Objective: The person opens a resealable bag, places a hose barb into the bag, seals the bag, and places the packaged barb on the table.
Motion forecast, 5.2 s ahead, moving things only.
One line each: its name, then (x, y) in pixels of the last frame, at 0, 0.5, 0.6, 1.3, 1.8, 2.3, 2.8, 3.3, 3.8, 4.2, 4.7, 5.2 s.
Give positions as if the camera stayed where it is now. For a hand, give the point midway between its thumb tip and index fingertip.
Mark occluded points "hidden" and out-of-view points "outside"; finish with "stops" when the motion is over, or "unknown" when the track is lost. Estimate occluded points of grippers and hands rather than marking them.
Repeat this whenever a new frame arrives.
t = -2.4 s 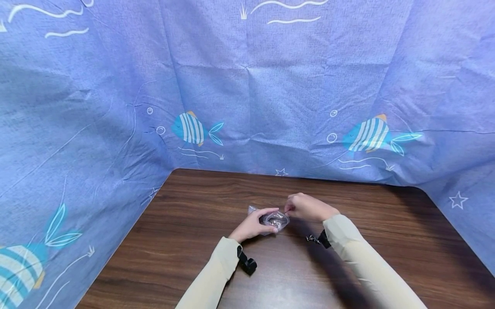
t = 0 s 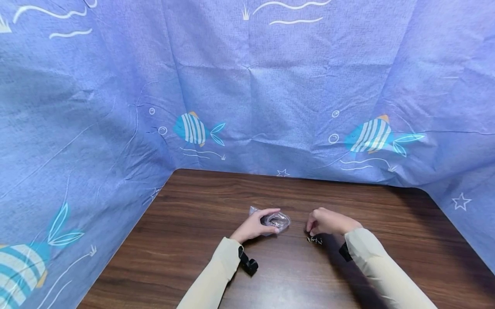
small metal hose barb: (309, 234) (309, 235) (308, 235) (307, 232) (300, 223) (292, 217) (287, 215) (283, 214) hidden hidden hidden hidden
right hand: (311, 237) (312, 237) (313, 236) (309, 234) (303, 225) (294, 219) (289, 217) (286, 217) (289, 219) (298, 222) (311, 231) (318, 238)

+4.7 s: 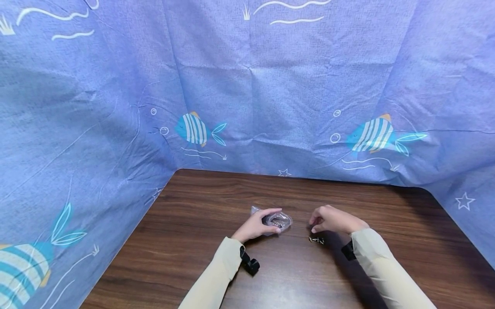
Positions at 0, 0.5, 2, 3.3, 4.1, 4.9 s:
small metal hose barb: hidden (318, 237) (319, 235) (297, 214) (289, 215) hidden
right hand: (312, 231) (320, 237) (321, 236) (299, 216) (290, 218) (291, 220)

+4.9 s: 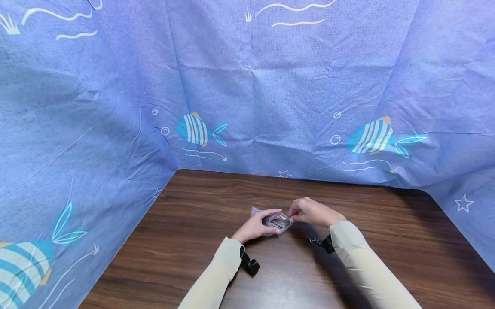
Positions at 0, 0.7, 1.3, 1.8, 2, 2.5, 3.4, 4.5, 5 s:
small metal hose barb: (312, 240) (312, 240) (312, 240) (310, 240) (310, 240) (308, 238) (300, 225) (288, 216) (284, 215)
right hand: (291, 221) (307, 229) (313, 240) (311, 244) (312, 244) (310, 240) (303, 227) (289, 219) (285, 219)

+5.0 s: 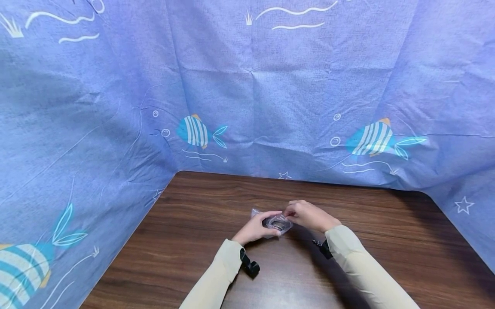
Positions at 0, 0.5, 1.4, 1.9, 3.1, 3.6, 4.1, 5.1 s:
small metal hose barb: (315, 242) (315, 242) (315, 242) (314, 242) (312, 239) (309, 232) (300, 222) (291, 215)
right hand: (286, 220) (292, 224) (312, 236) (315, 244) (316, 242) (312, 235) (303, 224) (292, 217)

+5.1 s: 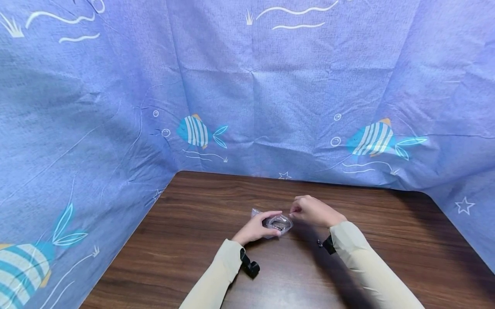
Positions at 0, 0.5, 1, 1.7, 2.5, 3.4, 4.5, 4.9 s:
small metal hose barb: (319, 242) (319, 242) (319, 242) (319, 242) (319, 242) (317, 242) (312, 233) (304, 225)
right hand: (292, 217) (289, 218) (291, 219) (304, 222) (319, 236) (318, 243) (314, 234) (308, 225)

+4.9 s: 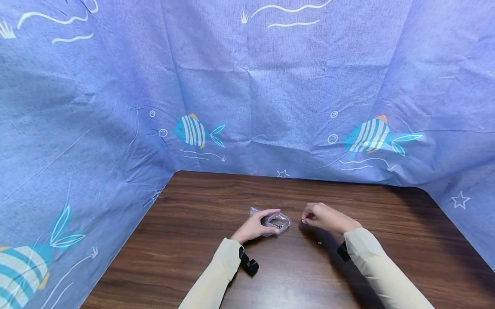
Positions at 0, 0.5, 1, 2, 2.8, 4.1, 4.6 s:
small metal hose barb: (302, 222) (292, 217) (285, 215) hidden hidden hidden hidden
right hand: (305, 223) (294, 219) (287, 217) (296, 221) (315, 235) (319, 243) (317, 241)

